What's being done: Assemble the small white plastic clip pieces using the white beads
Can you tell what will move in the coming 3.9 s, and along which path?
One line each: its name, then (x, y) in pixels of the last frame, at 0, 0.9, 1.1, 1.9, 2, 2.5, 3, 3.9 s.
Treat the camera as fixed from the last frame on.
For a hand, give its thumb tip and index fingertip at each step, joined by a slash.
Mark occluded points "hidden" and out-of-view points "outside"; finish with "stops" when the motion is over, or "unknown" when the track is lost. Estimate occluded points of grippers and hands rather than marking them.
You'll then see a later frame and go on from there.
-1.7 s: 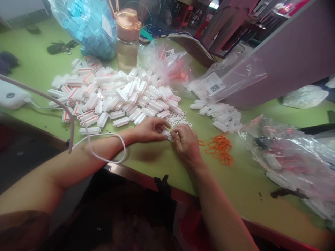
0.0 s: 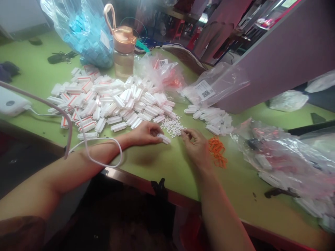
right hand: (181, 132)/(179, 132) (169, 136)/(168, 139) (166, 136)/(165, 137) (179, 132)/(175, 132) (181, 133)/(179, 134) (177, 136)/(176, 139) (173, 139)/(172, 140) (179, 137)/(175, 137)

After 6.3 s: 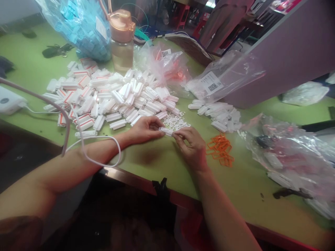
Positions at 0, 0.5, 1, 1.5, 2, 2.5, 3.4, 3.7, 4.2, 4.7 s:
left hand: (165, 135)/(162, 129) (165, 133)/(161, 127) (167, 139)/(165, 132) (168, 133)/(166, 126) (167, 133)/(164, 127) (170, 134)/(168, 127) (169, 140)/(167, 139) (168, 140)/(166, 138) stops
right hand: (175, 134)/(173, 135) (173, 136)/(169, 133) (173, 133)/(166, 132) (171, 134)/(166, 132) (170, 132)/(166, 133) (171, 133)/(168, 134) (140, 80)/(144, 74) (193, 107)/(190, 106) (213, 126)/(210, 122) (204, 129)/(203, 125)

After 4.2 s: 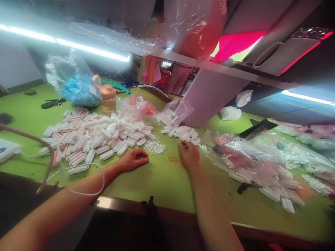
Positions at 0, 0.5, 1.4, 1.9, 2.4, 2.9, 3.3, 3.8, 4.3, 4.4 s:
white plastic clip piece: hidden hidden hidden hidden hidden (163, 152) (159, 153) (160, 154) (156, 154) (156, 153)
left hand: (149, 160)/(148, 159) (148, 160)/(147, 158) (148, 159)/(147, 158) (156, 149)/(155, 147) (163, 138)/(164, 137) (164, 158)/(161, 149) (156, 157)/(153, 151) (155, 159)/(154, 148) (156, 158)/(158, 149) (156, 157)/(158, 148)
right hand: (181, 144)/(180, 142) (177, 148)/(176, 145) (183, 136)/(181, 132) (195, 145)/(192, 144) (190, 147)/(186, 144) (163, 156)/(161, 149) (160, 158)/(160, 148) (163, 157)/(161, 152) (158, 160)/(154, 157) (160, 159)/(156, 155)

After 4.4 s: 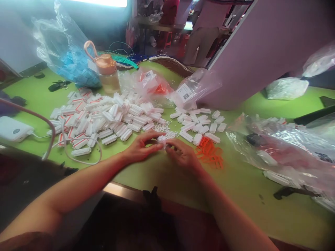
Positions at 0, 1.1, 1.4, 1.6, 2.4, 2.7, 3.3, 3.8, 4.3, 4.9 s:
white plastic clip piece: (162, 141) (160, 146) stops
left hand: (161, 146)/(166, 135) (161, 149)/(163, 144) stops
right hand: (167, 148)/(163, 143) (175, 141)/(173, 141) (175, 140)/(174, 141) (172, 140)/(172, 142) (172, 142)/(173, 144) (168, 145)/(170, 148) (165, 148)/(165, 148) (171, 141)/(170, 140) (172, 143)/(171, 143) (173, 144)/(173, 146)

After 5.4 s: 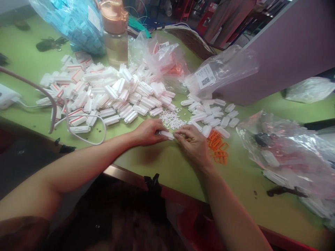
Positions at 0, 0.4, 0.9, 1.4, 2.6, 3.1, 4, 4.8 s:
right hand: (175, 133)/(173, 134) (173, 137)/(171, 137) (175, 133)/(172, 134) (174, 134)/(172, 134) (182, 132)/(177, 132) (177, 133)/(177, 136) (175, 132)/(173, 136) (177, 138)/(172, 134)

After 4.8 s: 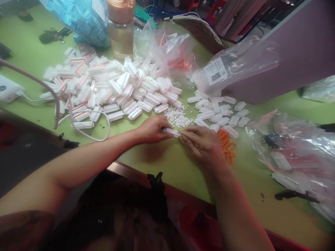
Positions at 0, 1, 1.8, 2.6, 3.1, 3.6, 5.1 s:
left hand: (175, 136)/(174, 133) (174, 136)/(174, 131) (175, 136)/(175, 132) (172, 137)/(173, 134) (171, 139)/(168, 137) (172, 139)/(167, 136) (170, 141)/(171, 136)
right hand: (183, 136)/(177, 132) (187, 132)/(187, 134) (179, 132)/(176, 132) (182, 128)/(178, 131) (174, 127)/(174, 130) (178, 128)/(181, 133) (174, 127)/(174, 130)

